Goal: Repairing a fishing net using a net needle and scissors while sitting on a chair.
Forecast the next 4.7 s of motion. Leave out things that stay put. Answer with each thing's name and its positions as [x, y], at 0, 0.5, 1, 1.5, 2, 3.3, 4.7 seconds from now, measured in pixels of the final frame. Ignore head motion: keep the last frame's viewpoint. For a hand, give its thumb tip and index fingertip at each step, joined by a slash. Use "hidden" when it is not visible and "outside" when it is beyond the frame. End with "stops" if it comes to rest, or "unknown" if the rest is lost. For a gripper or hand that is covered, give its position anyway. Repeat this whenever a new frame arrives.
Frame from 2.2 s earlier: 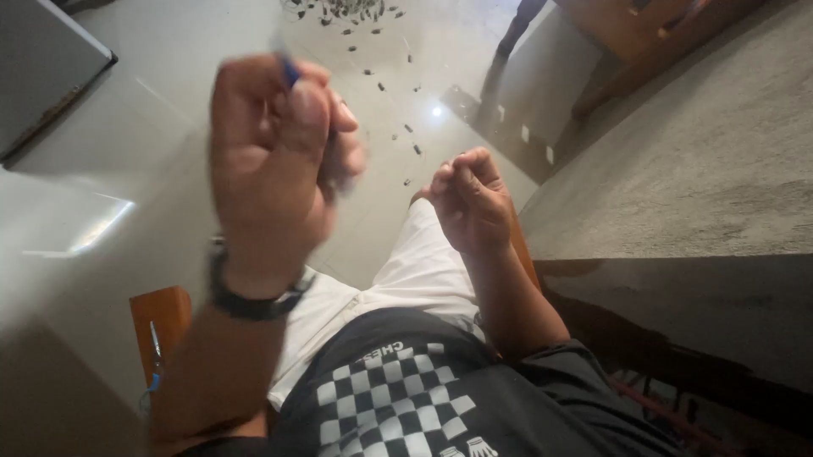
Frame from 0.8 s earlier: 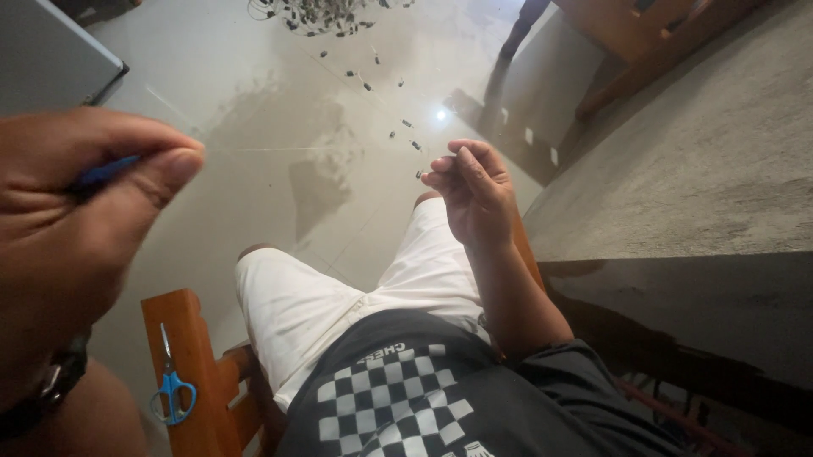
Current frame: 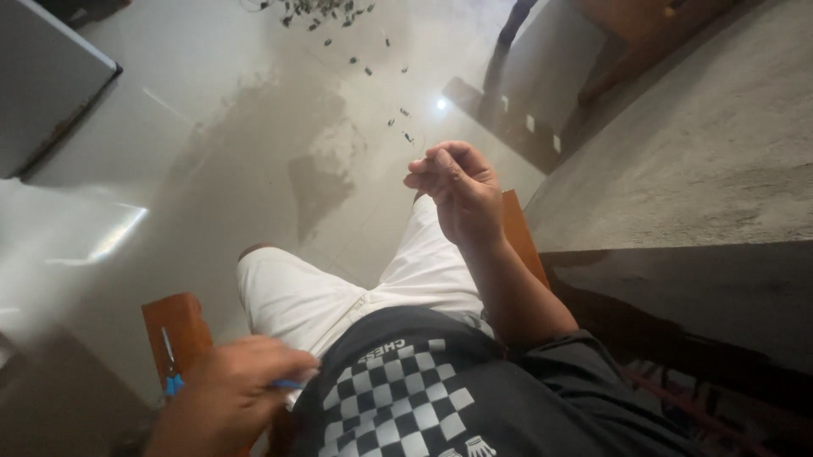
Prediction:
blue net needle: [285, 383] [357, 386] [331, 352] [317, 309] [286, 287] [397, 240] [146, 296]
fishing net with small weights: [405, 118] [355, 141] [386, 131] [418, 126] [421, 136] [412, 136] [410, 136]
left hand: [303, 382]/[317, 371] [368, 383]/[376, 380] [351, 347]/[357, 353] [343, 300]/[349, 303] [282, 281]/[297, 265] [407, 245]/[404, 230] [177, 313]/[158, 285]
right hand: [442, 155]/[433, 155] [413, 176]/[404, 175] [432, 168]/[424, 168] [488, 181]/[489, 180] [501, 192]/[496, 190] [479, 188]/[478, 198] [471, 184]/[469, 186]

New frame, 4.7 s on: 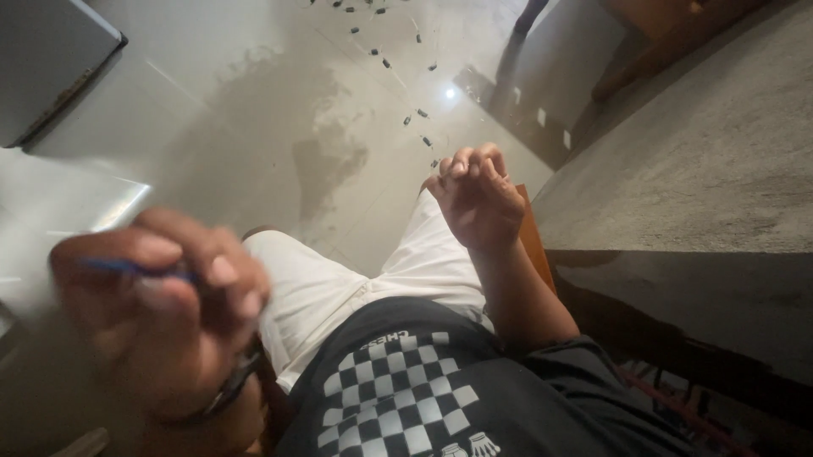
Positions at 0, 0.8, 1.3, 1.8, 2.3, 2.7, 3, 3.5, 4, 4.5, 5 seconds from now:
blue net needle: [142, 269] [347, 355] [325, 334] [313, 339] [316, 337] [205, 345] [397, 380] hidden hidden hidden hidden
blue-handled scissors: [171, 357] [171, 357] [171, 357] [171, 357] [171, 357] [171, 357] [171, 357] [171, 357] [168, 347] [170, 366] [396, 133]
fishing net with small weights: [423, 119] [413, 119] [407, 121] [411, 120] [411, 136] [428, 107] [422, 84] [394, 58] [394, 30] [407, 46] [408, 71]
left hand: [174, 288]/[156, 259] [353, 358]/[362, 359] [341, 329]/[349, 327] [331, 333]/[342, 324] [334, 333]/[347, 327] [167, 374]/[233, 316] [358, 441]/[357, 407] [352, 319]/[395, 303] [182, 366]/[171, 370] [181, 371]/[164, 364] [380, 164]/[380, 142]
right hand: [483, 172]/[481, 174] [465, 167]/[460, 170] [501, 170]/[487, 166] [470, 163]/[477, 166] [568, 179]/[533, 203] [531, 140]/[500, 119] [529, 107]/[484, 67] [475, 103]/[434, 66] [463, 86]/[432, 62] [437, 106]/[433, 92] [444, 115]/[436, 106]

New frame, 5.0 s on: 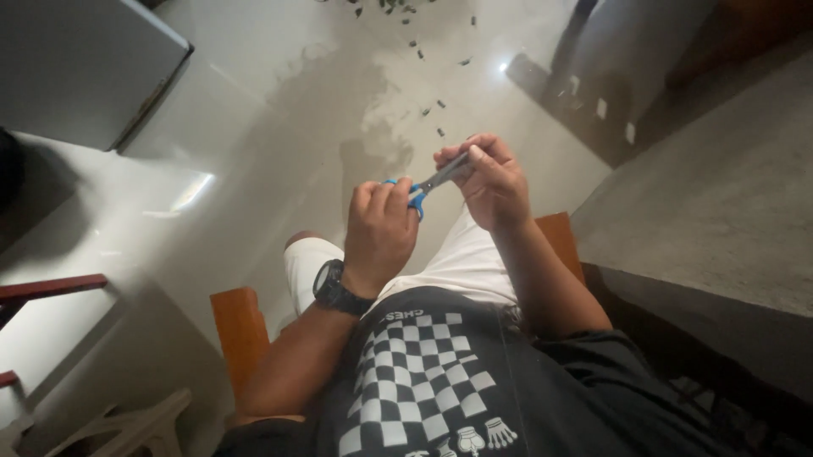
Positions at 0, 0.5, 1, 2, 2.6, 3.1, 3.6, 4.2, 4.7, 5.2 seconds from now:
blue-handled scissors: [420, 189] [419, 184] [417, 186] [223, 347] stops
fishing net with small weights: [440, 108] [450, 104] [444, 106] [413, 126] [440, 132] [441, 134] [402, 159] [352, 168] [313, 175] [493, 157]
left hand: [410, 202]/[410, 181] [406, 196]/[404, 175] [403, 202]/[402, 183] [352, 265]/[354, 262] [419, 156]/[425, 162] [430, 169]/[435, 171] [369, 207]/[379, 202] [282, 223]/[297, 225] [223, 217]/[233, 234] [385, 183]/[376, 184]
right hand: [475, 151]/[467, 143] [479, 149]/[474, 140] [480, 152]/[472, 142] [443, 152]/[425, 146] [474, 175]/[466, 168] [479, 177]/[470, 167] [414, 195]/[400, 194] [383, 179]/[371, 171] [346, 180]/[351, 183] [650, 196]/[639, 189]

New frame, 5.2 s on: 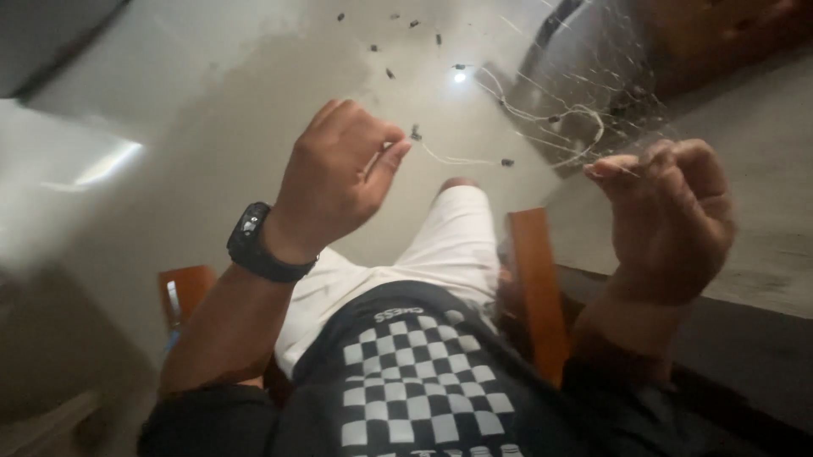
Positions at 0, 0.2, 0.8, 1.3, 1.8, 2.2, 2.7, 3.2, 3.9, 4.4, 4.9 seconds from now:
fishing net with small weights: [521, 127] [545, 122] [522, 118] [482, 122] [356, 119] [326, 130] [313, 116] [336, 135] [425, 138] [429, 135] [484, 134]
left hand: [402, 146]/[393, 146] [427, 149]/[427, 150] [421, 146]/[411, 137] [396, 149]/[400, 156] [317, 176]/[318, 177] [286, 185]/[284, 178] [284, 189]/[284, 175] [306, 184]/[300, 166] [417, 166]/[414, 149] [413, 158]/[411, 150] [437, 388]/[416, 403]
right hand: [661, 176]/[655, 167] [677, 178]/[695, 174] [645, 155]/[666, 153] [564, 146]/[582, 115] [431, 118]/[438, 123] [363, 134]/[370, 118] [308, 177]/[291, 166] [357, 183]/[362, 182] [484, 210]/[477, 212] [495, 212]/[490, 213] [546, 222]/[542, 226]

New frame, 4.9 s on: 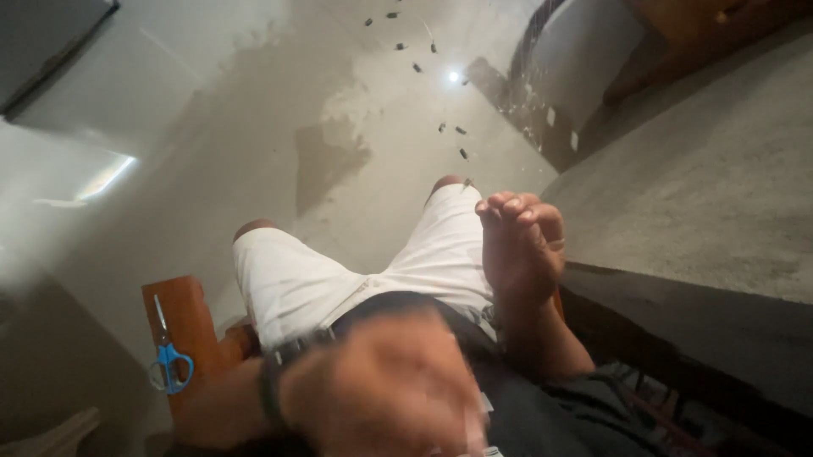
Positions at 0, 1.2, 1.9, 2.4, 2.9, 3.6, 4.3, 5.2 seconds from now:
blue net needle: hidden hidden hidden [325, 166] [405, 183] [364, 185] [374, 188] [397, 168]
fishing net with small weights: [460, 132] hidden [425, 165] [425, 144] [412, 126] [420, 152] [415, 130] [404, 120]
left hand: [401, 395]/[387, 410] [236, 55]/[222, 47] [165, 93]/[163, 108] [395, 143]/[356, 172] [431, 180]/[427, 192] [410, 198]/[421, 147] [412, 165]/[411, 170] [436, 164]/[438, 177]
right hand: [527, 220]/[522, 224] [469, 140]/[463, 136] [453, 160]/[452, 149] [455, 187]/[458, 178] [448, 196]/[450, 185] [433, 201]/[438, 194] [477, 177]/[471, 163] [448, 180]/[441, 141]

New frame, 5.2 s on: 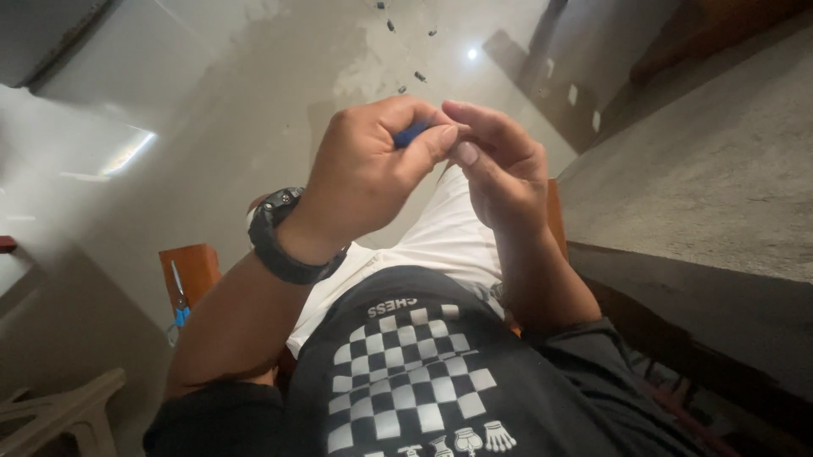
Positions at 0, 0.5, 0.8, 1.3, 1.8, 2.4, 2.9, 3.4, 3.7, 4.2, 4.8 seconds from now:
blue net needle: [409, 135] [393, 140] [390, 149] [401, 176] [415, 200] [431, 213] [439, 115] [519, 157] [574, 186] [563, 284] [570, 300]
fishing net with small weights: [417, 83] [414, 84] [411, 87] [398, 93] [387, 97] [406, 98] [456, 83] [438, 18] [427, 28] [445, 93] [459, 78]
left hand: [450, 130]/[453, 145] [440, 136]/[441, 145] [434, 144]/[436, 159] [415, 148]/[418, 149] [420, 166]/[413, 159] [436, 179]/[428, 179] [437, 136]/[429, 89] [590, 116]/[571, 129] [567, 163]/[626, 132] [604, 307]/[579, 327] [562, 303]/[571, 303]
right hand: [463, 149]/[456, 107] [460, 148]/[456, 153] [443, 169]/[439, 176] [450, 145]/[433, 146] [431, 147]/[411, 145] [437, 160]/[428, 156] [511, 137]/[512, 142] [577, 137]/[571, 135] [577, 141]/[558, 129] [521, 124]/[521, 128] [510, 107]/[505, 99]

